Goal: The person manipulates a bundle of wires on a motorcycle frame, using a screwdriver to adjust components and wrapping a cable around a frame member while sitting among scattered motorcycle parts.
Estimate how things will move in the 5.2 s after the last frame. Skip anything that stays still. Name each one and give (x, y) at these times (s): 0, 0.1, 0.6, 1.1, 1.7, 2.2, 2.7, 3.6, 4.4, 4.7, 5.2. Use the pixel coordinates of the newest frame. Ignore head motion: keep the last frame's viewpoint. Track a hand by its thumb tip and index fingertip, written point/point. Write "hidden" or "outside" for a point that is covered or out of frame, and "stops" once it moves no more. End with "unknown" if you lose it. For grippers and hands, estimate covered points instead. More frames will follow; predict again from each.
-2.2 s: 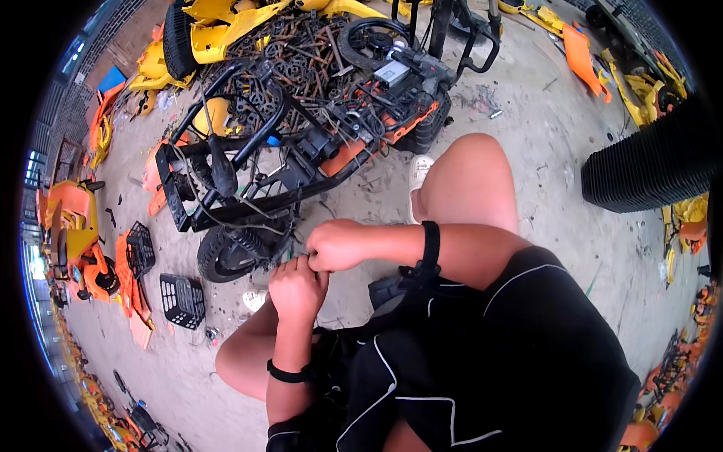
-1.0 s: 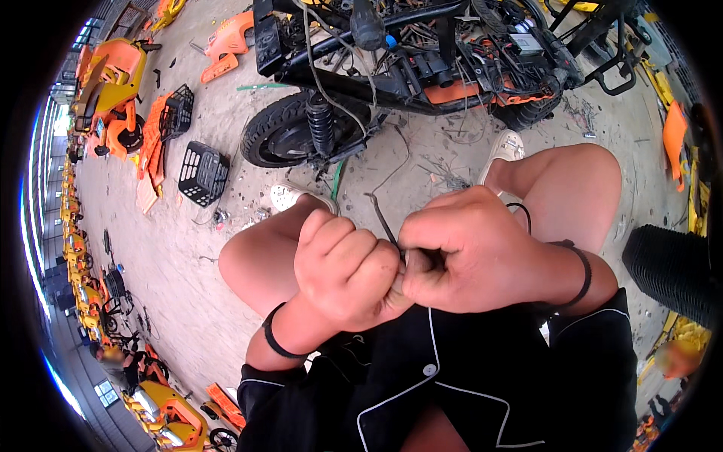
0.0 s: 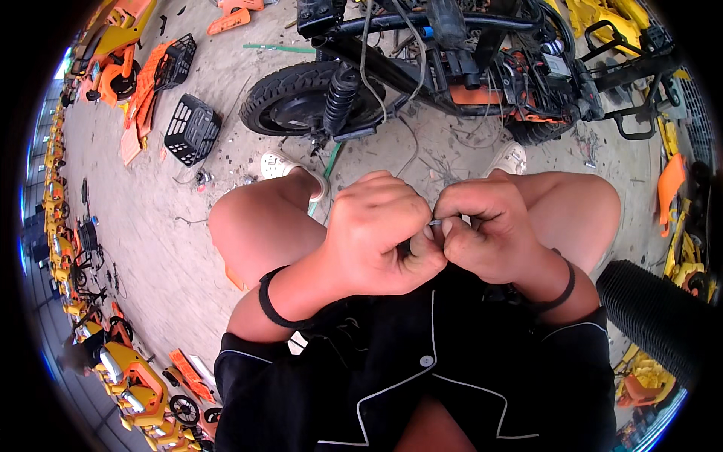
grey cable with red and black inner wires: (435, 224) (435, 226) (437, 215) (428, 192) (421, 199) (411, 209) (400, 227) (411, 203) (397, 213) (394, 214) (406, 238)
left hand: (420, 230)/(409, 233) (419, 236)/(407, 237) (422, 226)/(413, 225) (408, 211)/(413, 197) (408, 217)/(405, 213) (406, 222)/(395, 233) (400, 234)/(397, 247) (412, 215)/(398, 225) (398, 210)/(391, 222) (395, 216)/(387, 224) (393, 257)/(373, 251)
right hand: (441, 228)/(449, 230) (440, 233)/(450, 233) (445, 223)/(445, 227) (437, 208)/(444, 204) (427, 210)/(430, 227) (421, 228)/(432, 228) (413, 236)/(416, 235) (417, 220)/(430, 216) (402, 220)/(408, 217) (401, 220)/(410, 215) (415, 257)/(435, 250)

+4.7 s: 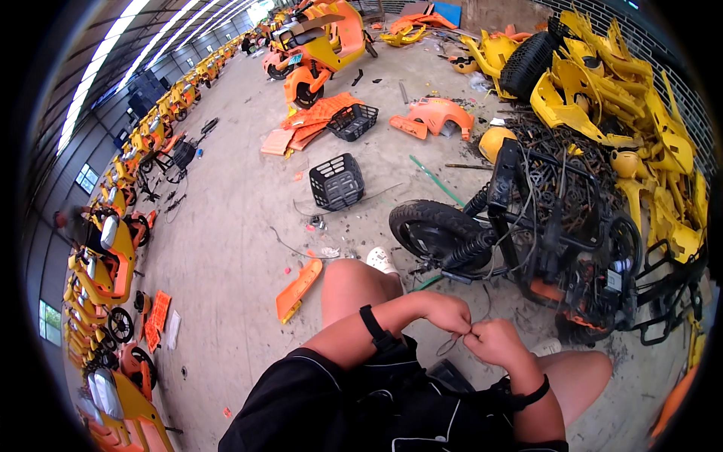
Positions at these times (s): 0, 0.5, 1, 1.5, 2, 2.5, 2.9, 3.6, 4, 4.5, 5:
grey cable with red and black inner wires: (463, 333) (475, 339) (483, 349) (486, 363) (488, 377) (491, 388) (489, 388) (481, 363) (487, 326) (500, 318) (495, 328)
left hand: (464, 334)/(453, 338) (461, 347)/(453, 337) (465, 355)/(458, 342) (472, 363)/(463, 352) (477, 382)/(463, 370) (465, 384)/(463, 380) (464, 379)/(456, 374) (454, 358)/(452, 361) (479, 329)/(485, 346) (495, 332)/(509, 330) (494, 329)/(503, 313)
right hand: (467, 338)/(472, 339) (475, 351)/(487, 353) (482, 360)/(499, 363) (485, 369)/(499, 373) (486, 386)/(495, 391) (486, 398)/(493, 402) (482, 404)/(487, 407) (515, 389)/(502, 393) (548, 330)/(521, 297) (527, 304)/(505, 301) (515, 301)/(494, 306)

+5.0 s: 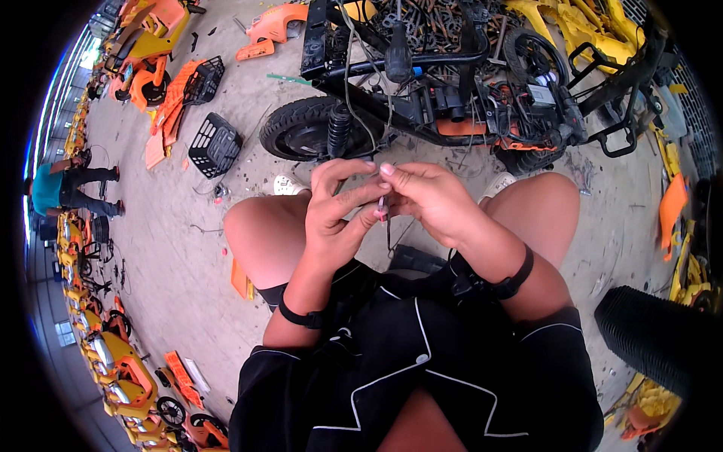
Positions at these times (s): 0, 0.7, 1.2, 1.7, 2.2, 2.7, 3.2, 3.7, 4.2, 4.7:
grey cable with red and black inner wires: (384, 210) (368, 217) (351, 205) (342, 195) (314, 205) (300, 193) (323, 181) (338, 180) (349, 169) (337, 158)
short grey piece of cable sheath: hidden hidden hidden hidden (342, 204) (364, 159) (370, 155) hidden hidden hidden
left hand: (387, 211)/(384, 188) (353, 215)/(361, 197) (311, 209)/(334, 197) (293, 192)/(328, 193) (229, 193)/(248, 190) (237, 160)/(264, 150) (263, 158)/(287, 147) (275, 148)/(301, 139) (291, 147)/(317, 138) (308, 149)/(330, 131)
right hand: (389, 167)/(370, 185) (376, 173)/(353, 195) (377, 176)/(354, 185) (386, 177)/(360, 193) (404, 189)/(370, 201) (384, 126)/(347, 141) (389, 127)/(354, 141) (350, 174)/(335, 139) (350, 159)/(344, 153) (341, 167)/(341, 149)

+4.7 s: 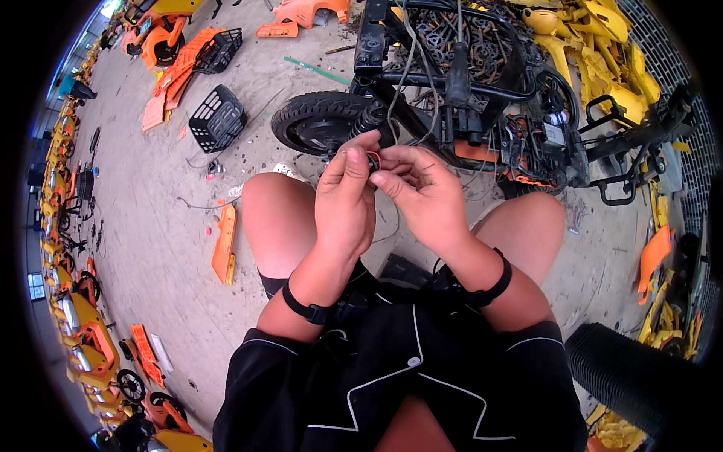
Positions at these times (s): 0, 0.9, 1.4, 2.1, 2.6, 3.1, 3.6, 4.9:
grey cable with red and black inner wires: (376, 165) (393, 149) (390, 168) (394, 165) (381, 170) (385, 182) (390, 183) (406, 157)
left hand: (350, 150)/(373, 136) (382, 152)/(389, 147) (381, 151)/(392, 145) (376, 155)/(391, 154) (371, 153)/(382, 154) (373, 156)/(385, 153) (383, 156)/(395, 154) (395, 146)/(401, 142)
right hand: (379, 176)/(381, 157) (398, 156)/(397, 151) (403, 158)/(402, 154) (407, 159)/(401, 153) (387, 152)/(379, 140) (389, 166)/(387, 143) (404, 184)/(394, 168) (420, 131)/(409, 135)

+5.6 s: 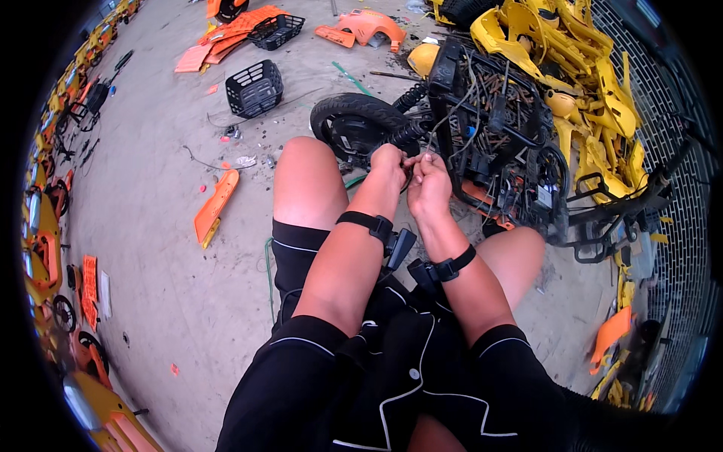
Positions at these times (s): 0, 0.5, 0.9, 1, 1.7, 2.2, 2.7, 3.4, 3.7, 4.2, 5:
grey cable with red and black inner wires: (409, 165) (400, 152) (390, 133) (385, 132) (427, 168) (414, 155) (422, 157) (450, 169) (448, 172) (416, 173) (392, 148)
left hand: (397, 153)/(397, 149) (385, 130)/(386, 128) (372, 105)/(373, 101) (364, 102)/(367, 100) (418, 134)/(434, 140) (401, 132)/(418, 136) (388, 113)/(407, 113) (417, 127)/(432, 138) (405, 130)/(418, 139) (369, 115)/(380, 119) (323, 70)/(329, 65)
right hand: (425, 154)/(419, 157) (420, 148)/(415, 154) (423, 142)/(416, 154) (417, 142)/(412, 149) (466, 127)/(452, 122) (428, 132)/(419, 123) (460, 122)/(447, 122) (495, 152)/(486, 158) (491, 153)/(481, 161) unknown

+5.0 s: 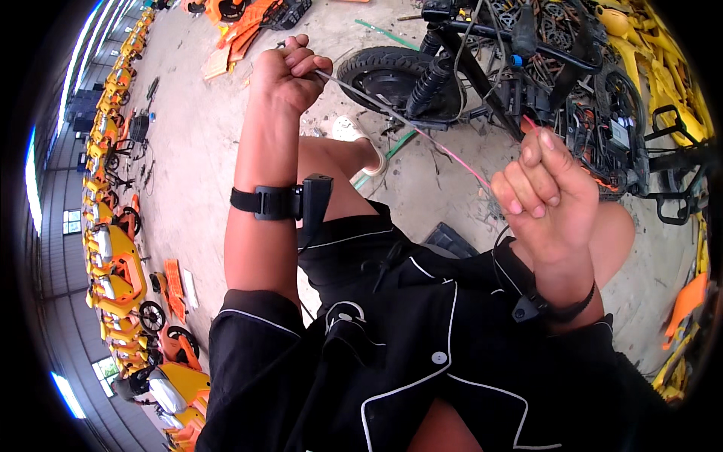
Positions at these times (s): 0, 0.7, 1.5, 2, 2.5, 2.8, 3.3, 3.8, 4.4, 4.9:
grey cable with red and black inner wires: (384, 110) (323, 69) (379, 61) (411, 86) (438, 78) (451, 99) (437, 99) (390, 86) (449, 80) (463, 111)
left hand: (299, 44)/(301, 37) (212, 19)/(214, 14) (236, 6)/outside (313, 70)/(327, 65) (380, 83)/(385, 94) (433, 87)/(454, 111) (425, 80)/(438, 90) (373, 70)/(386, 75) (457, 86)/(462, 95) (452, 89)/(458, 101)
right hand: (549, 132)/(538, 160) (600, 193)/(585, 224) (503, 159)/(511, 138) (491, 118)/(484, 122) (480, 107)/(473, 111) (474, 105)/(466, 109) (484, 104)/(480, 105) (567, 118)/(559, 109) (464, 175)/(462, 148) (484, 117)/(468, 100)

